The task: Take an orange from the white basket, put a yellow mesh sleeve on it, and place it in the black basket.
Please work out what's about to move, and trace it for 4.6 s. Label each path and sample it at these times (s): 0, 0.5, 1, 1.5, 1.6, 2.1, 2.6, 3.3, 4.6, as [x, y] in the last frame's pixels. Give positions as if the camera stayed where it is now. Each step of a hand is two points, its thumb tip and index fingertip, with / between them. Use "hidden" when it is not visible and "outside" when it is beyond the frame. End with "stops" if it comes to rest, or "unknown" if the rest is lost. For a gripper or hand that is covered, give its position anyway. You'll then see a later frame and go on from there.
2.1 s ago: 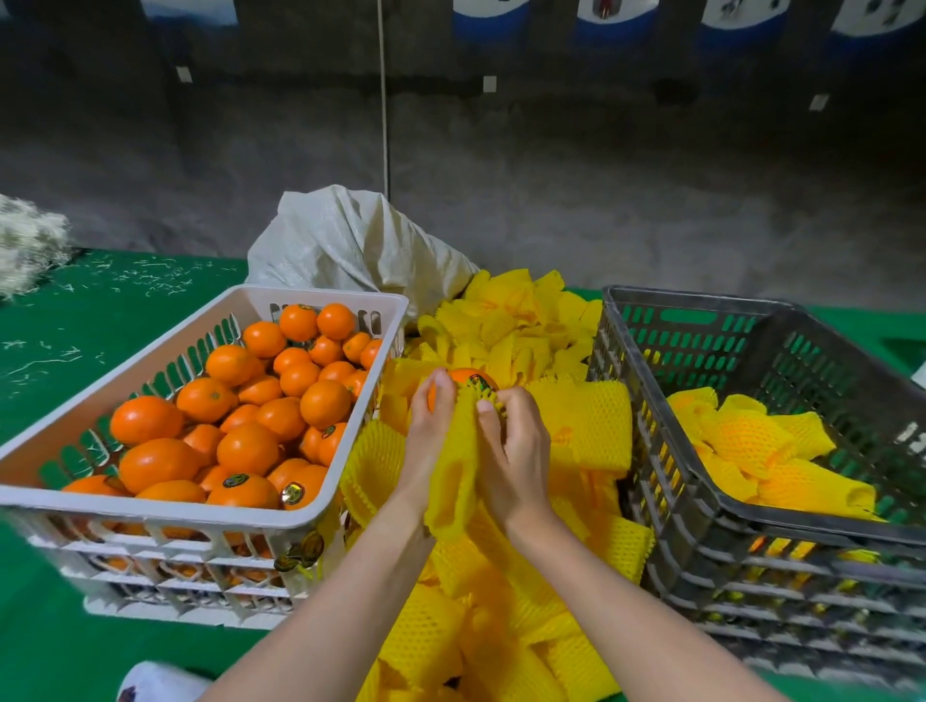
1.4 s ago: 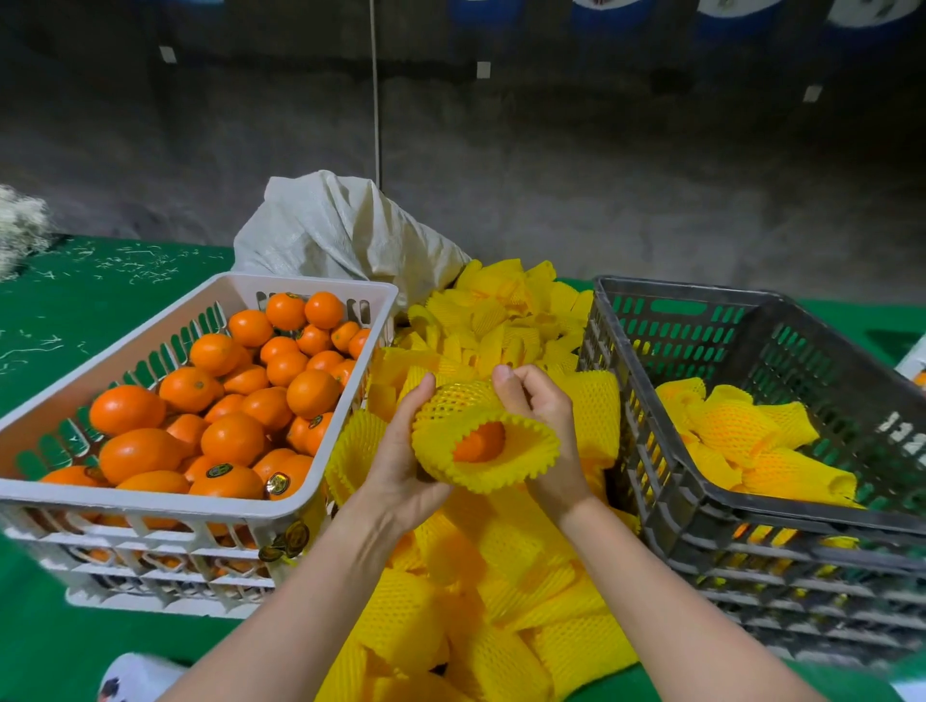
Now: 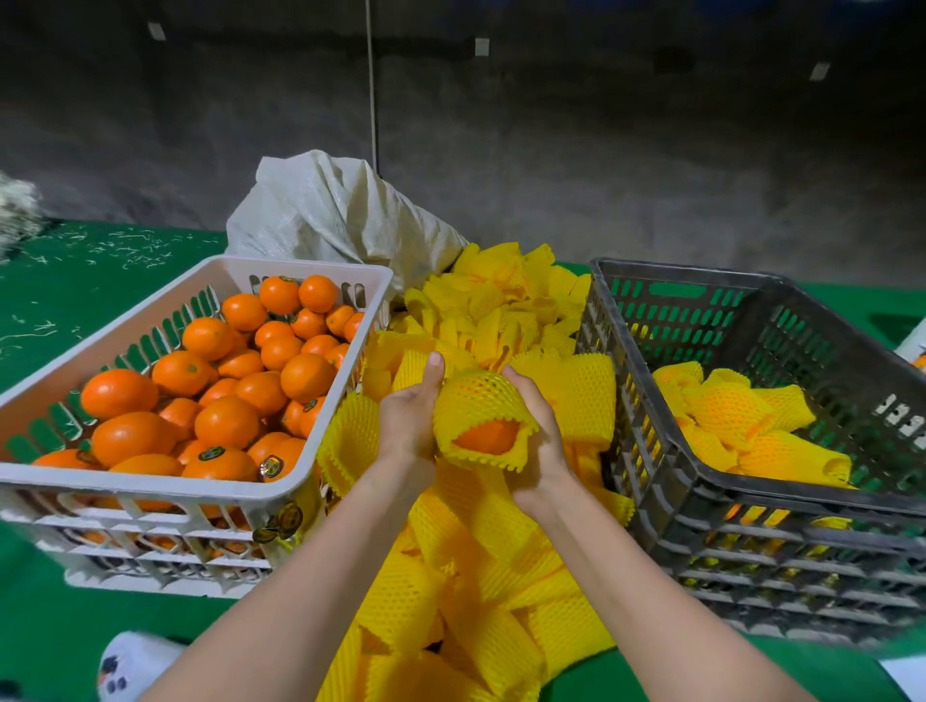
orange: [482, 421] [484, 418] [488, 435] [582, 378] [653, 350] [735, 460] stops
yellow mesh sleeve: [482, 418] [481, 424] [487, 438] [576, 382] [646, 354] [735, 460] [748, 451] stops
yellow mesh sleeve: hidden hidden hidden hidden hidden hidden [564, 395] [484, 365] [308, 384]
left hand: [438, 354]/[442, 398] [477, 365]/[516, 387] [501, 393]/[514, 405] [527, 323]/[566, 336] [577, 331]/[601, 321] [654, 372]/[670, 375] [506, 360]/[522, 357] [485, 407]/[460, 321] [237, 482]/[220, 465]
right hand: [498, 371]/[475, 378] [508, 364]/[502, 387] [520, 365]/[517, 376] [552, 369]/[584, 329] [622, 339]/[661, 303] [710, 475]/[693, 418] [569, 410]/[557, 362] [533, 362]/[500, 347] [346, 342]/[321, 341]

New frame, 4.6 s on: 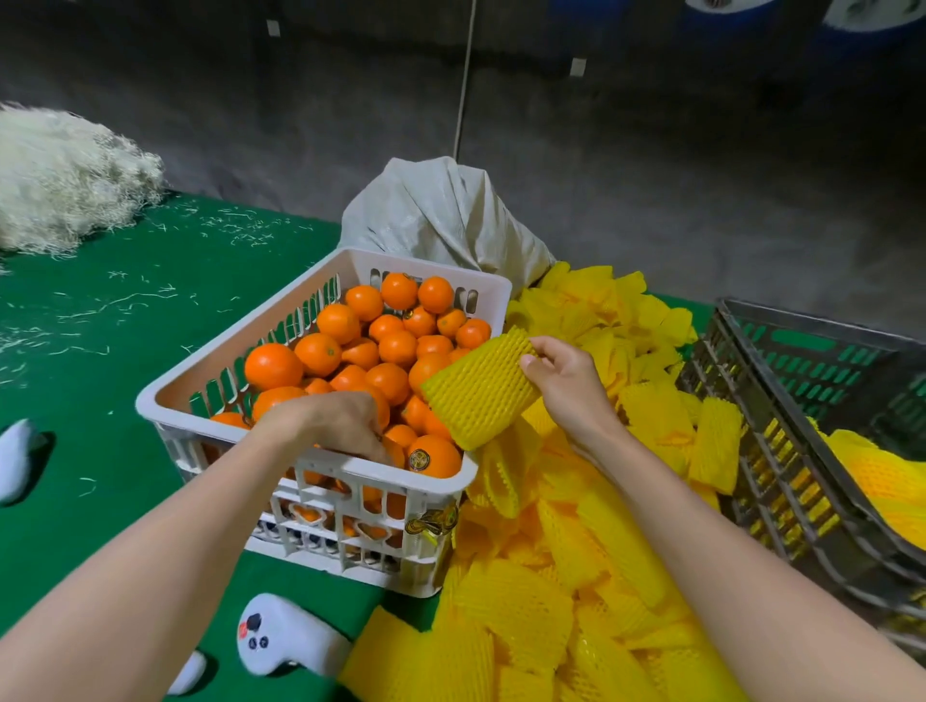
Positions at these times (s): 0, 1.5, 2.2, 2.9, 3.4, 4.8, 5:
orange: [362, 444] [645, 435] [668, 434] [666, 436] [677, 450] [857, 504] [848, 506]
yellow mesh sleeve: [480, 388] [691, 472] [654, 456] [670, 439] [668, 451] [840, 492] [831, 491]
left hand: [389, 470]/[371, 451] [655, 420]/[640, 401] [611, 389]/[678, 427] [637, 367]/[675, 394] [636, 373]/[618, 435] [841, 462]/[884, 479] [838, 457]/[880, 470]
right hand: [519, 353]/[503, 349] [706, 412]/[697, 435] [707, 401]/[696, 425] [699, 400]/[696, 398] [722, 401]/[665, 398] [869, 535]/[843, 525] [873, 535]/[813, 497]

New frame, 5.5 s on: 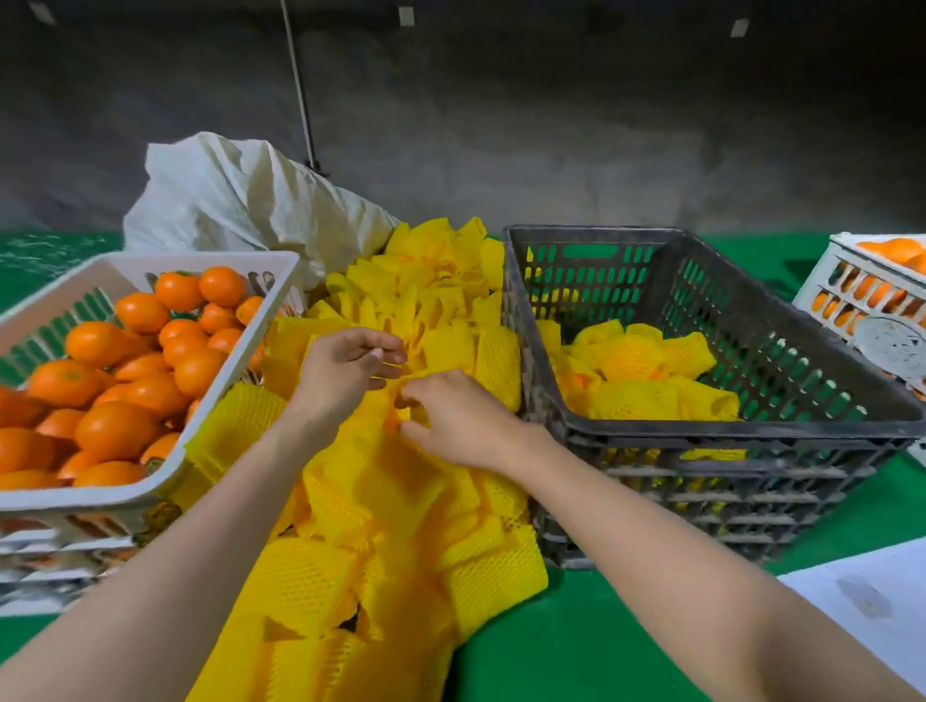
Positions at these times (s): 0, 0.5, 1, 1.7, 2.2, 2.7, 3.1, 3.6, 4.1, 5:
orange: [164, 453] [164, 453] [160, 440] [155, 421] [185, 346] [291, 368] [329, 370] [333, 381] [336, 387] [348, 406]
yellow mesh sleeve: [415, 418] [351, 430] [228, 421] [194, 418] [243, 435] [372, 418] [369, 408] [356, 404] [354, 398] [358, 408]
left hand: [379, 349]/[400, 347] [328, 429]/[325, 391] [230, 358]/[228, 355] [172, 439]/[185, 388] [199, 334]/[223, 312] [311, 353]/[324, 328] [319, 351]/[368, 351] [300, 348]/[368, 358] [301, 337]/[378, 364] [327, 333]/[372, 359]
right hand: [398, 420]/[402, 402] [356, 409]/[360, 369] [230, 359]/[240, 349] [215, 354]/[202, 351] [233, 365]/[217, 362] [362, 340]/[353, 341] [354, 328]/[376, 353] [368, 312]/[389, 333] [375, 319]/[398, 355] [375, 314]/[347, 360]

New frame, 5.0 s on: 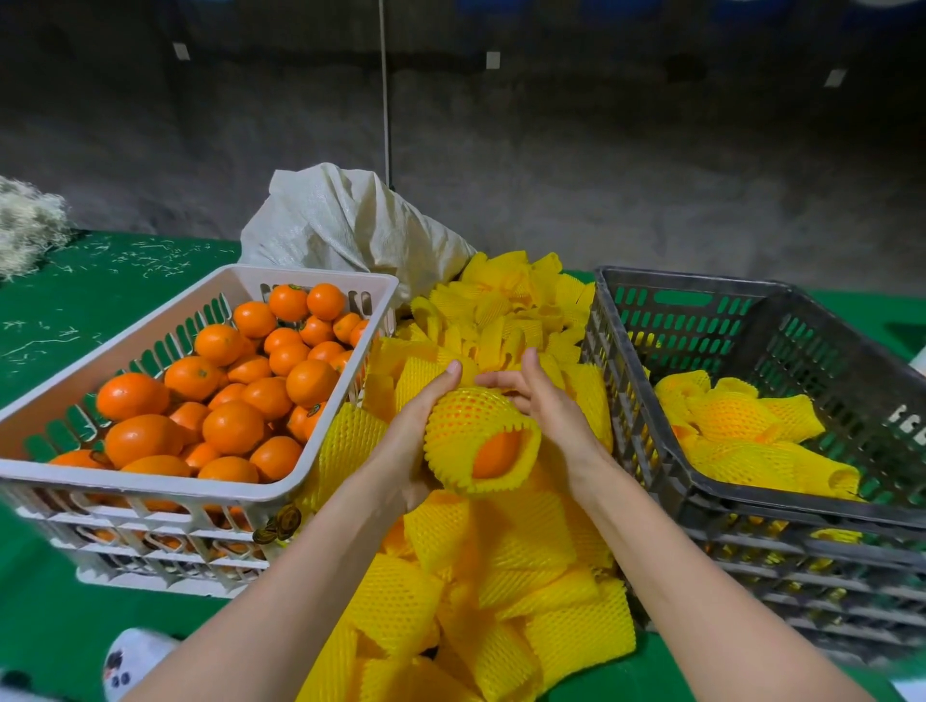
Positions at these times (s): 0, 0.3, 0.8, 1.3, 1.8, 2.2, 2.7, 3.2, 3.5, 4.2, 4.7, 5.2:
orange: [479, 437] [491, 410] [500, 417] [530, 419] [638, 386] [836, 438] [823, 466] hidden hidden hidden hidden hidden
yellow mesh sleeve: [480, 439] [488, 412] [499, 417] [529, 424] [630, 394] [817, 428] [821, 467] hidden hidden hidden hidden hidden
orange: [311, 382] [311, 382] [311, 382] [311, 382] [311, 382] [311, 382] [311, 382] [311, 382] [311, 382] [311, 382] [295, 372] [298, 322]
yellow mesh sleeve: hidden hidden hidden hidden hidden hidden hidden [510, 499] [499, 487] [344, 429] [267, 408] [289, 388]
left hand: [463, 365]/[489, 391] [431, 360]/[455, 399] [456, 356]/[473, 400] [537, 362]/[559, 393] [598, 321]/[633, 339] [712, 412]/[727, 406] [673, 383]/[696, 378] [479, 405]/[493, 400] [460, 473]/[454, 426] [347, 394]/[346, 371] [307, 374]/[302, 379] [304, 348]/[302, 295]
right hand: [509, 351]/[472, 391] [524, 357]/[507, 356] [523, 370]/[491, 381] [561, 386]/[550, 381] [608, 379]/[627, 326] [789, 434]/[800, 397] [780, 444]/[788, 422] [508, 520]/[512, 499] [486, 472]/[491, 460] [352, 391]/[354, 381] [295, 375]/[294, 366] [329, 363]/[314, 344]

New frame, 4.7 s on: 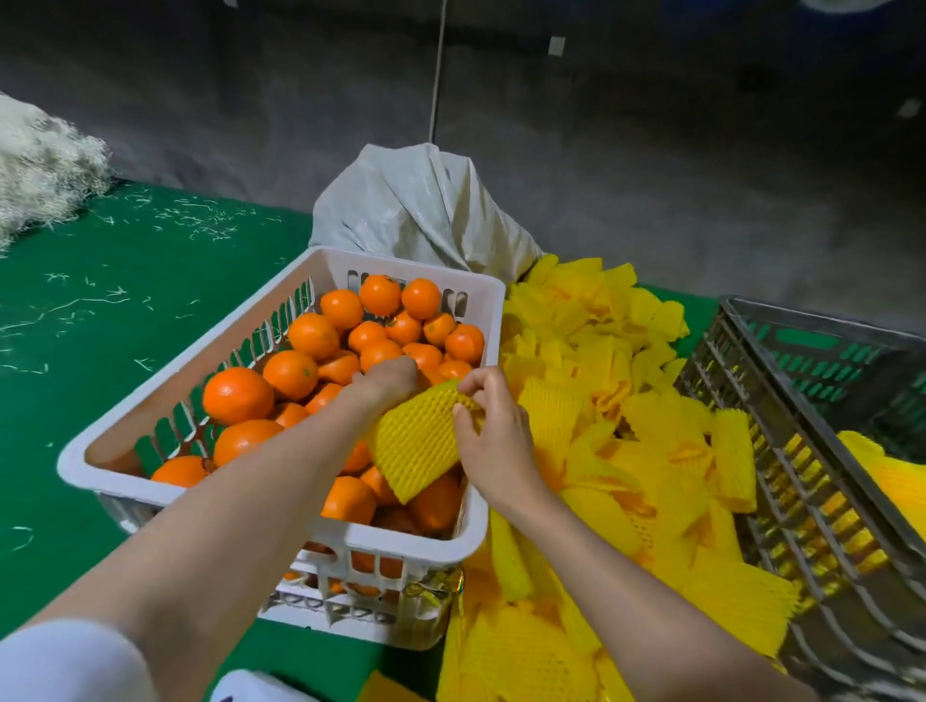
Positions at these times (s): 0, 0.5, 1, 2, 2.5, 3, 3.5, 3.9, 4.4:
orange: [409, 382] [443, 335] [550, 368] [723, 464] [696, 498] [727, 500] [730, 513] [724, 506] [725, 505]
yellow mesh sleeve: [421, 437] [466, 424] [610, 506] [742, 507] [706, 506] [737, 504] [733, 516] [726, 508] [725, 516]
left hand: [423, 386]/[416, 391] [453, 367]/[445, 302] [569, 359]/[573, 366] [716, 442]/[764, 457] [694, 437]/[714, 440] [683, 417]/[690, 491] [685, 425]/[700, 496] [699, 424]/[704, 454] [718, 444]/[727, 471]
right hand: [450, 400]/[457, 393] [506, 396]/[508, 378] [596, 437]/[613, 415] [768, 422]/[776, 423] [727, 429]/[693, 458] [767, 449]/[707, 463] [751, 461]/[717, 451] [763, 456]/[713, 446] [741, 452]/[746, 466]

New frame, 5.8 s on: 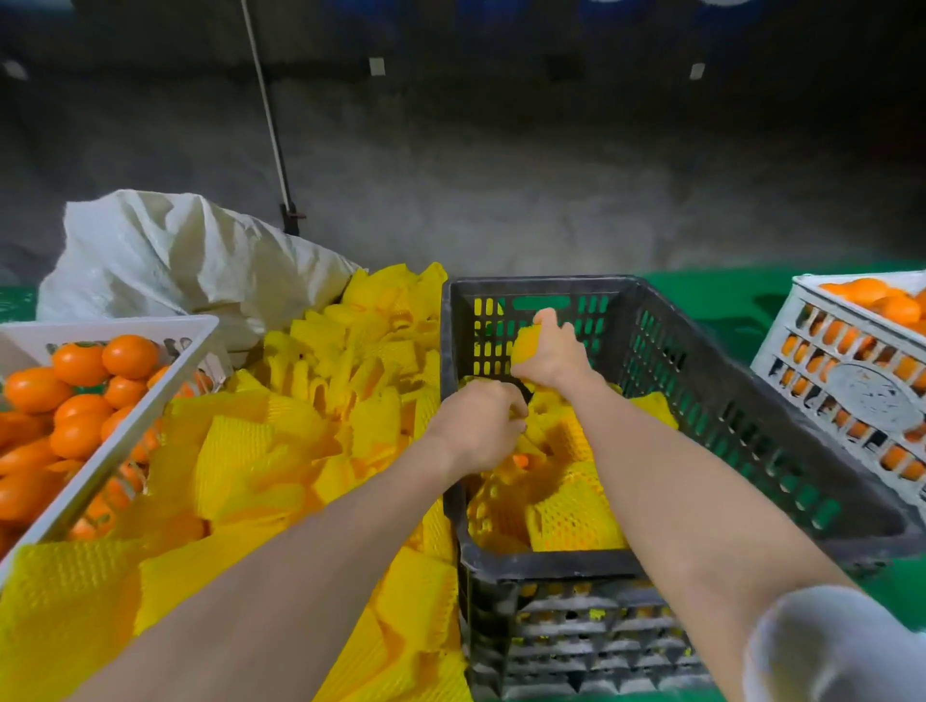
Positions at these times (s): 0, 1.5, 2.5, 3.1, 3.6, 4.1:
orange: hidden hidden outside [57, 453] [76, 435] [187, 479]
yellow mesh sleeve: hidden [275, 375] [11, 485] outside outside [214, 556]
left hand: [523, 414]/[524, 405] [170, 426]/[177, 421] outside/[4, 472] [75, 460]/[58, 425] [46, 407]/[97, 405] [196, 451]/[207, 438]
right hand: [508, 369]/[535, 320] [296, 386]/[302, 349] [33, 422]/[27, 419] [8, 439]/outside [11, 507]/[13, 488] [181, 488]/[187, 479]

